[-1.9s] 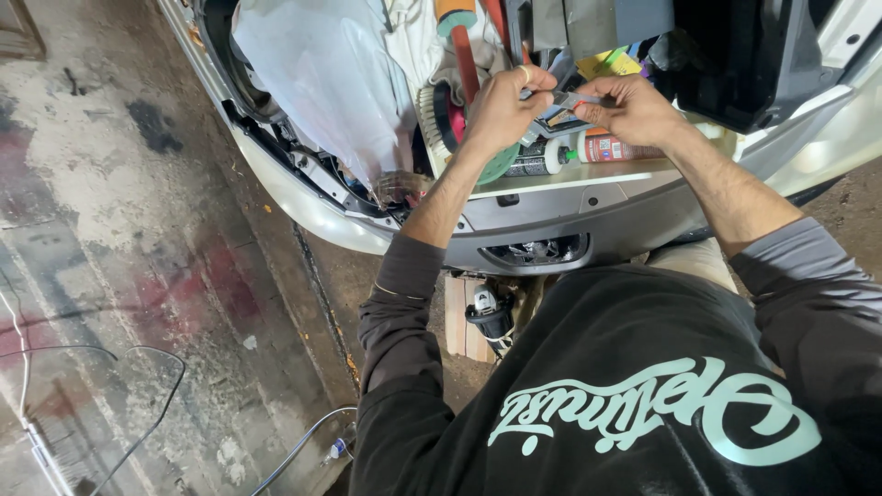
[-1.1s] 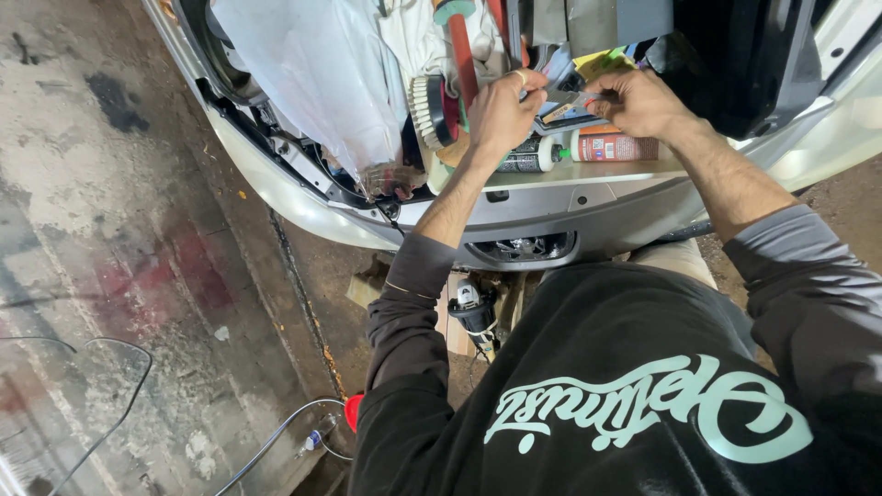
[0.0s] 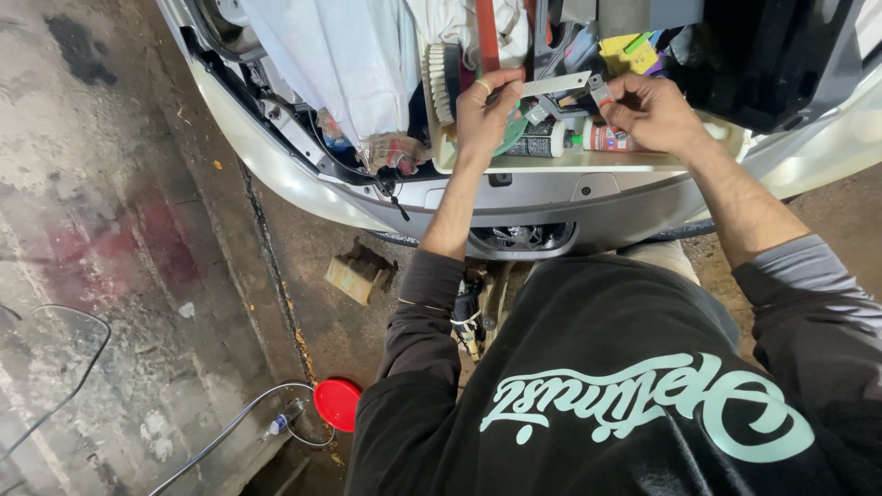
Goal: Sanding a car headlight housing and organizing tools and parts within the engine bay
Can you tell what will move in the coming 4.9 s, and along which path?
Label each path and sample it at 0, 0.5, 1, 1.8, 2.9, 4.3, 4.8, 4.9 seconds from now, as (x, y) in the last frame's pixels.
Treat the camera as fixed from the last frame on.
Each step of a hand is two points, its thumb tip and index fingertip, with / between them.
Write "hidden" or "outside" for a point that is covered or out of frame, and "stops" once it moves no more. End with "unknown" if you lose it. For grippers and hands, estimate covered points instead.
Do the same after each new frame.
red and silver utility knife handle: (604, 99) (580, 124) (568, 121) (621, 135) (608, 115) (529, 186) (531, 201) (523, 209)
long steel cutter blade: (554, 84) (561, 68) (557, 60) (561, 61) (594, 115) (503, 288) (507, 250) (517, 244)
small gray plastic blade holder: (537, 112) (526, 117) (536, 116) (536, 112) (562, 162) hidden hidden hidden
left hand: (520, 86)/(521, 74) (526, 73)/(528, 63) (531, 70)/(538, 61) (534, 82)/(534, 67) (566, 128)/(573, 116) (484, 297)/(487, 289) (480, 256)/(484, 244) (490, 248)/(494, 235)
right hand: (601, 111)/(608, 108) (574, 128)/(573, 126) (564, 125)/(561, 126) (610, 136)/(606, 123) (582, 134)/(582, 117) (534, 203)/(529, 188) (539, 212)/(527, 197) (525, 216)/(517, 215)

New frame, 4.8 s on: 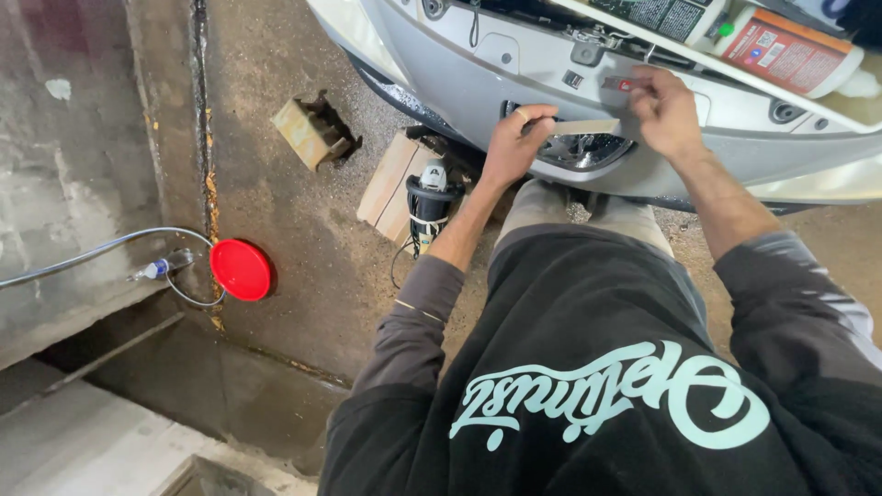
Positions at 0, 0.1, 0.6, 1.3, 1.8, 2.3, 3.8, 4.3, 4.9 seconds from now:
red and silver utility knife handle: (624, 84) (625, 84) (644, 90) stops
long steel cutter blade: (584, 127) (601, 123) (713, 104) outside outside outside (848, 137) (857, 224) (874, 202)
small gray plastic blade holder: hidden hidden (641, 121) (788, 14) outside hidden hidden hidden hidden
small purple plastic blade holder: hidden hidden hidden hidden outside outside (796, 167) (802, 254) (844, 232)
left hand: (550, 121)/(556, 110) (569, 115)/(576, 102) (647, 96)/(674, 81) outside outside outside (796, 166)/(793, 138) (793, 255)/(800, 226) (835, 238)/(831, 214)
right hand: (637, 97)/(631, 74) (640, 86)/(624, 84) (713, 121)/(712, 120) (864, 12)/(855, 16) outside outside (820, 164)/(818, 166) (833, 250)/(821, 254) (871, 221)/(860, 221)

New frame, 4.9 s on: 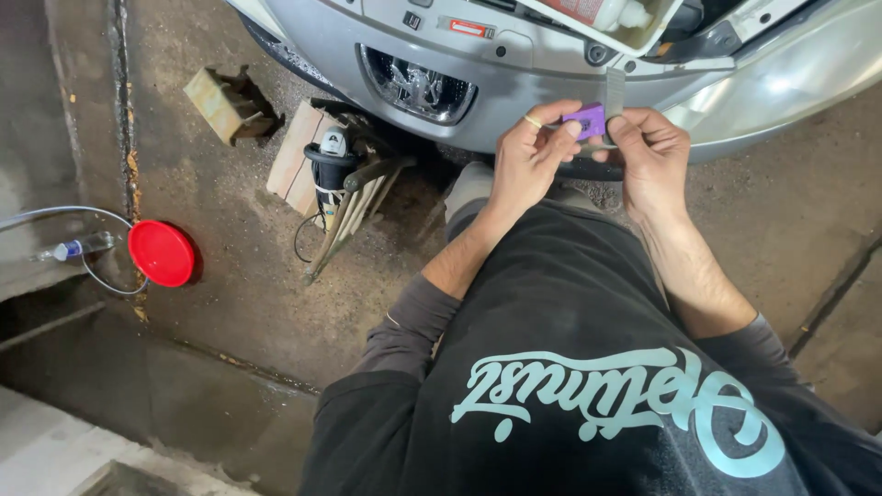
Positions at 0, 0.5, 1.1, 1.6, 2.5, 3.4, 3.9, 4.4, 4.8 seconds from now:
long steel cutter blade: (615, 96) (626, 125) (805, 123) outside outside outside stops
small purple plastic blade holder: (584, 123) (607, 145) (786, 145) outside outside outside stops
left hand: (575, 127)/(575, 106) (610, 164)/(607, 127) (785, 160)/(789, 131) outside outside outside stops
right hand: (613, 116)/(609, 118) (625, 143)/(618, 144) (801, 146)/(793, 149) outside outside outside outside stops

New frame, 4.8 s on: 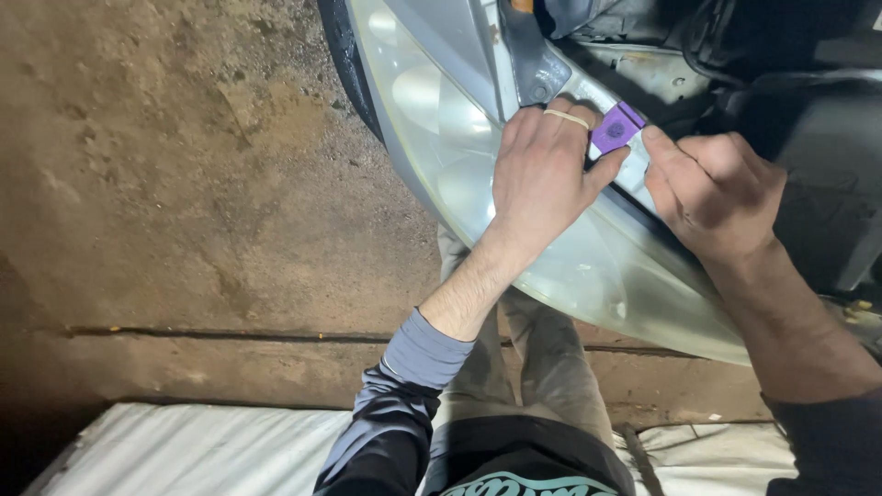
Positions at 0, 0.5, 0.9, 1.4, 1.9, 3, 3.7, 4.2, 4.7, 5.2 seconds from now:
long steel cutter blade: (633, 117) (633, 123) (633, 120) (646, 113) (637, 112) (630, 119) (632, 124) (629, 125) (621, 123) (608, 109)
right hand: (671, 145)/(649, 133) (676, 149)/(647, 136) (664, 151)/(654, 128) (675, 136)/(669, 148) (666, 134)/(662, 119) (685, 148)/(642, 133) (669, 150)/(646, 145) (675, 147)/(643, 141) (670, 147)/(632, 133) (645, 126)/(621, 118)

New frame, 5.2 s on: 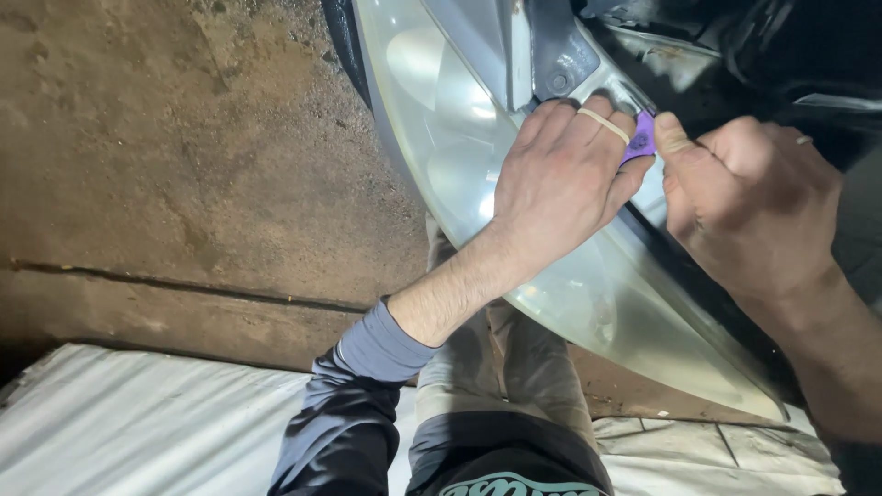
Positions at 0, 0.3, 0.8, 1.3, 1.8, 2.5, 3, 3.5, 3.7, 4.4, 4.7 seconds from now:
long steel cutter blade: (645, 107) (642, 105) (665, 135) (648, 109) (669, 135) (643, 103) (669, 129) (644, 99) (657, 116) (672, 138) (662, 122)
right hand: (684, 134)/(658, 121) (689, 140)/(659, 123) (710, 167)/(679, 154) (687, 143)/(660, 118) (730, 181)/(687, 153) (686, 136)/(651, 110) (707, 167)/(678, 143) (680, 145)/(655, 113) (705, 160)/(670, 128) (726, 185)/(692, 159) (705, 167)/(675, 137)

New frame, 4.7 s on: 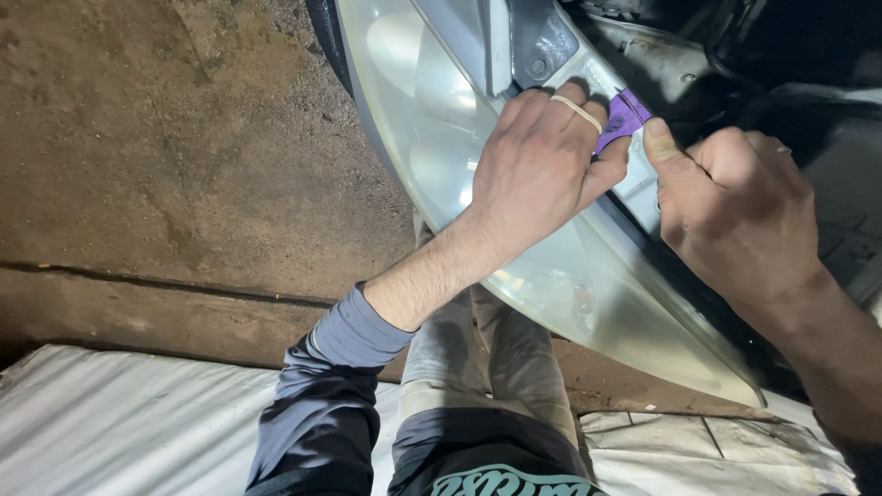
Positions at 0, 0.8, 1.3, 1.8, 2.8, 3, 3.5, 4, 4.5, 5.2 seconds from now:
long steel cutter blade: (635, 110) (647, 126) (645, 122) (631, 115) (633, 105) (631, 120) (621, 107) (614, 96) (626, 127) (693, 178)
left hand: (625, 137)/(587, 132) (624, 132)/(591, 121) (617, 133)/(595, 114) (616, 127)/(594, 107) (605, 134)/(626, 88) (603, 140)/(625, 87) (624, 144)/(600, 129) (621, 145)/(630, 78) (617, 148)/(629, 98) (614, 147)/(635, 80)
right hand: (678, 156)/(649, 125) (673, 163)/(668, 158) (664, 154)/(669, 155) (656, 150)/(650, 145) (645, 116)/(653, 150) (641, 133)/(662, 175) (637, 133)/(655, 162) (653, 143)/(626, 121) (642, 152)/(635, 147) (717, 214)/(722, 170)

